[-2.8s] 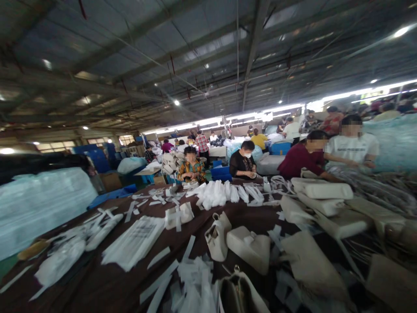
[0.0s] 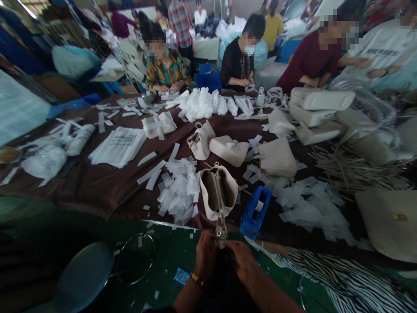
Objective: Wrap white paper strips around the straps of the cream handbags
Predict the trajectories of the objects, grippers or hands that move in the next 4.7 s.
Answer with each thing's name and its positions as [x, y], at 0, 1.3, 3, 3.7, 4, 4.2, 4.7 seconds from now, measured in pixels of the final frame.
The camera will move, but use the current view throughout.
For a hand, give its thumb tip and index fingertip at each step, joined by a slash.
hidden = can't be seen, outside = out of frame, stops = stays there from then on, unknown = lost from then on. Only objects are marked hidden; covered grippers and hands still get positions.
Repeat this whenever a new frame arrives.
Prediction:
cream handbag: [218, 192] [241, 192] hidden [256, 135] [254, 136] [259, 137] [237, 127]
left hand: [215, 240]/[217, 240] [224, 237]/[226, 238] unknown
right hand: [226, 239]/[223, 243] [228, 246]/[229, 253] [272, 205]/[267, 210] [280, 181]/[281, 186] [280, 182]/[281, 187] [284, 189]/[283, 192] [292, 188]/[292, 191]

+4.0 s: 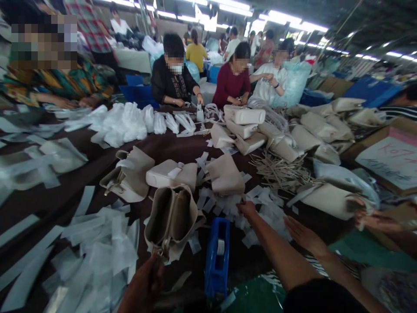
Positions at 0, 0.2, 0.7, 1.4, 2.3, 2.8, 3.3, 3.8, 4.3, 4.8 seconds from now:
cream handbag: [171, 222] [175, 223] [183, 226] [182, 219] [186, 222] [187, 224] [186, 228] [183, 230] [185, 227] [187, 225]
white paper strip: hidden hidden hidden [126, 274] [175, 292] outside outside outside outside outside
left hand: [162, 251]/[161, 273] [166, 273]/[165, 270] [174, 299]/[176, 293] [132, 292]/[137, 285] outside [173, 312]/[183, 311] outside outside outside outside
right hand: [236, 202]/[238, 207] [241, 211]/[242, 215] [248, 213]/[248, 214] [189, 233]/[194, 236] [158, 296]/[162, 298] [192, 295]/[195, 298] outside [184, 292]/[187, 290] [177, 300]/[182, 298] outside

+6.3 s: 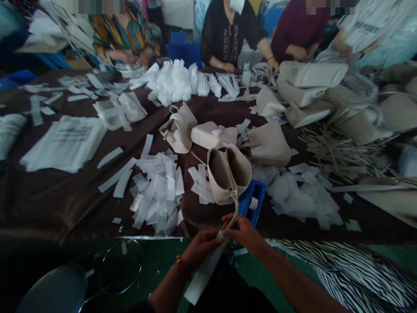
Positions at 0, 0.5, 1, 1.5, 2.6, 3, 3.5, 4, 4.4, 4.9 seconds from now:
white paper strip: [205, 271] [213, 255] [217, 245] [213, 252] [222, 225] [215, 236] [218, 238] [224, 223] [227, 217] [232, 215]
left hand: [223, 240]/[229, 240] [229, 223]/[231, 227] [231, 205]/[232, 218] [223, 221]/[223, 233] [227, 205]/[231, 211] [226, 214]/[224, 224] [225, 212]/[227, 223] [229, 203]/[232, 210] [230, 202]/[233, 203] [234, 199]/[239, 202]
right hand: [223, 228]/[224, 221] [233, 202]/[231, 205] [228, 198]/[229, 204] [227, 202]/[230, 202] [226, 205]/[227, 204] [226, 201]/[226, 203] [227, 202]/[228, 201] [232, 194]/[229, 197] [233, 196]/[232, 198] [237, 195]/[235, 201]

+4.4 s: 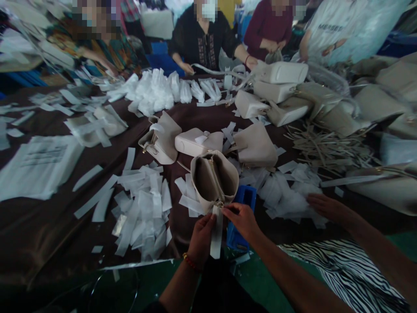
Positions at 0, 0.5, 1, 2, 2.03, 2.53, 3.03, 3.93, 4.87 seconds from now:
white paper strip: [216, 233] [222, 230] [220, 226] [218, 212] [217, 212] [219, 223] [219, 221] [220, 218] hidden
right hand: [222, 208]/[221, 210] [225, 206]/[224, 213] [223, 201]/[223, 206] [225, 209]/[223, 212] [231, 213]/[230, 215] [244, 243]/[242, 245] unknown

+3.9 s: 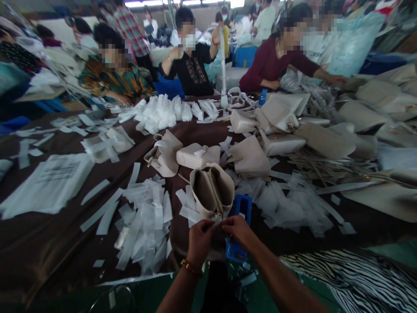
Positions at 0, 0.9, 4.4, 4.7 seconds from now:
cream handbag: [198, 156] [198, 156] [186, 138] [170, 115]
cream handbag: [250, 157] [250, 157] [250, 157] [247, 149]
left hand: [217, 225]/[216, 224] [214, 231]/[217, 222] [178, 133]/[182, 133] [183, 131]/[184, 129]
right hand: [221, 227]/[217, 228] [218, 218]/[214, 224] [262, 151]/[258, 151] [270, 142]/[263, 142]

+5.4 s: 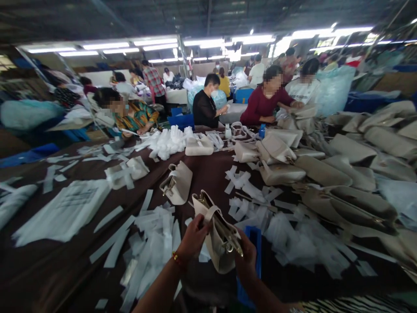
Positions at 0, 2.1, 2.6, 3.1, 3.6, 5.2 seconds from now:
cream handbag: [218, 233] [216, 224] [216, 224] [216, 224] [216, 224] [211, 258]
thin cream strap: hidden hidden [284, 172] [247, 279] outside outside

